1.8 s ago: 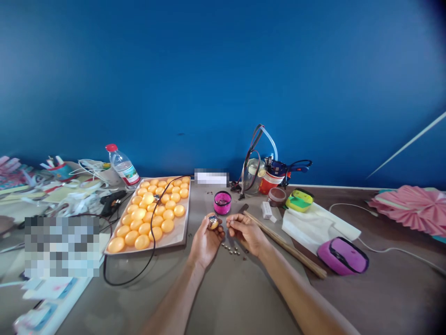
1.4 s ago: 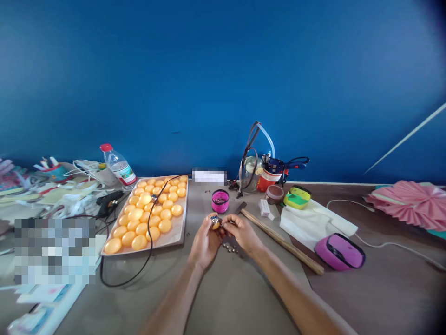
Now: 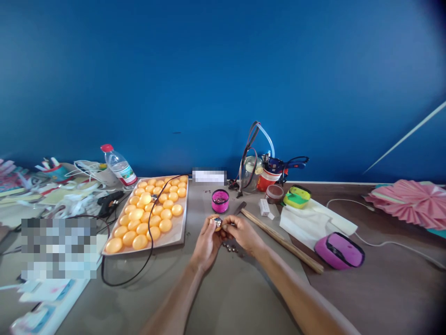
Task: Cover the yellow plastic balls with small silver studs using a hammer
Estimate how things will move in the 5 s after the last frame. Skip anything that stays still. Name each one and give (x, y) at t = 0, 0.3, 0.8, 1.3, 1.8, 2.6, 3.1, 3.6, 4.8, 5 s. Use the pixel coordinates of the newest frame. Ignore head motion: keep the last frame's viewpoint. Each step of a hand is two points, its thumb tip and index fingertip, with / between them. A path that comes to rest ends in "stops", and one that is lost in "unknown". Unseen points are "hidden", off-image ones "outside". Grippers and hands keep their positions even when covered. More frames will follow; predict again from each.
wooden-handled hammer: (281, 240) (281, 240) (281, 240) (281, 240) (280, 240) (258, 244) (259, 244) (261, 243) (267, 247) (263, 243)
left hand: (216, 219)/(219, 219) (217, 221)/(219, 220) (218, 222)/(220, 220) (209, 215)/(216, 213) (205, 215)/(209, 213) (204, 214)/(209, 213) (205, 214)/(213, 214) (204, 213)/(213, 214) (206, 215)/(213, 213) (207, 215)/(215, 217)
right hand: (222, 227)/(222, 229) (222, 227)/(224, 228) (221, 225)/(224, 228) (231, 214)/(232, 217) (243, 218)/(246, 212) (230, 223)/(221, 218) (229, 225)/(221, 220) (233, 221)/(224, 215) (236, 222)/(229, 222) (235, 220)/(228, 219)

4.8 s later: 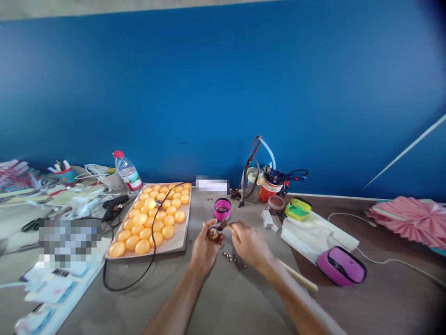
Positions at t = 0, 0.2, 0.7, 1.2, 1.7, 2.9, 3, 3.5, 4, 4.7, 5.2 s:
yellow ball with silver studs: (213, 233) (216, 233) (214, 234) (213, 229) (210, 228) (218, 229) stops
wooden-handled hammer: (268, 257) (265, 252) (266, 257) (283, 251) (280, 252) stops
small silver stud: hidden hidden hidden hidden (226, 250) (227, 230) stops
left hand: (209, 222)/(216, 220) (210, 222)/(217, 225) (210, 222)/(218, 225) (212, 223)/(214, 221) (207, 221)/(212, 221) (215, 224)/(219, 221) (217, 225)/(219, 220) (219, 227)/(220, 221) (219, 227)/(221, 221) (223, 229)/(222, 223) (222, 231)/(221, 224)
right hand: (238, 231)/(231, 230) (238, 228)/(230, 227) (236, 233)/(229, 233) (250, 226)/(246, 225) (231, 256)/(228, 255) (229, 230)/(228, 229) (228, 231)/(227, 231) (227, 231)/(225, 231) (226, 232)/(224, 233) (227, 233)/(229, 234) (226, 232)/(230, 236)

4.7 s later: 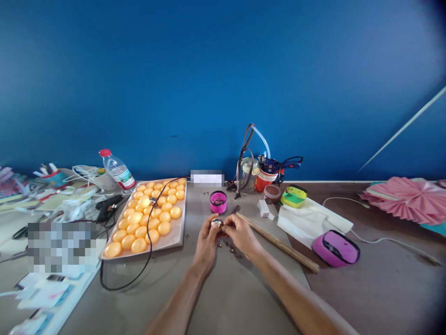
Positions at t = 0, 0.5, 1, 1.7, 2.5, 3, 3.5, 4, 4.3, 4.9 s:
left hand: (218, 223)/(218, 217) (218, 225)/(217, 217) (211, 219)/(211, 213) (210, 218)/(211, 215) (208, 218)/(210, 215) (205, 216)/(211, 214) (209, 218)/(212, 213) (210, 219)/(213, 214) (213, 220)/(214, 214) (217, 222)/(217, 215)
right hand: (223, 226)/(225, 227) (222, 226)/(226, 229) (228, 231)/(225, 230) (233, 236)/(228, 235) (231, 237)/(228, 242) (231, 233)/(228, 237) (225, 223)/(224, 223) stops

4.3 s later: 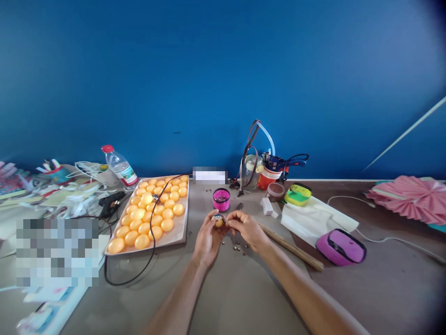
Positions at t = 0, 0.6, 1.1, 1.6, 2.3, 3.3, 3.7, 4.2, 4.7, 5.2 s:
left hand: (216, 218)/(217, 211) (220, 220)/(220, 213) (221, 220)/(220, 213) (221, 220)/(221, 213) (224, 221)/(223, 214) (215, 217)/(215, 211) (212, 216)/(212, 210) (208, 214)/(212, 211) (208, 213)/(212, 211) (215, 217)/(217, 211)
right hand: (228, 222)/(228, 221) (227, 221)/(226, 221) (228, 222)/(226, 223) (227, 224)/(228, 226) (227, 224)/(231, 226) (230, 235)/(227, 233) (225, 243)/(222, 244) (226, 236)/(224, 240) (228, 219)/(228, 222) (227, 222)/(227, 221)

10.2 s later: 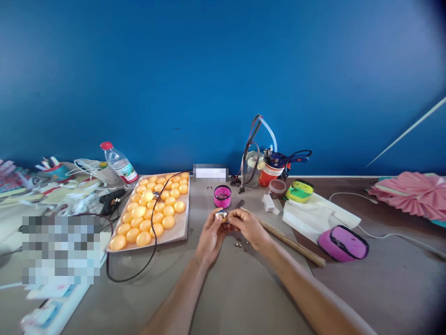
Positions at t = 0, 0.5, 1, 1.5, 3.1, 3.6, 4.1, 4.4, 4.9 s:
yellow ball with silver studs: (222, 216) (222, 215) (222, 215) (221, 217) (219, 220) (217, 218) (218, 218) (217, 219) (212, 217)
smartphone with lit screen: (210, 172) (210, 172) (210, 172) (210, 172) (210, 172) (211, 174) (211, 172) (213, 155) (220, 146)
left hand: (222, 215)/(224, 211) (221, 215)/(224, 211) (221, 215)/(223, 211) (223, 217)/(223, 212) (219, 215)/(220, 217) (218, 215)/(220, 216) (218, 214)/(220, 215) (216, 214)/(219, 216) (211, 215)/(214, 209)
right hand: (228, 218)/(229, 221) (228, 218)/(228, 221) (228, 217)/(228, 221) (227, 218)/(231, 222) (239, 181)/(235, 181) (227, 172)/(227, 170) (226, 165)/(225, 164) (222, 139)/(220, 139) (230, 122)/(228, 124)

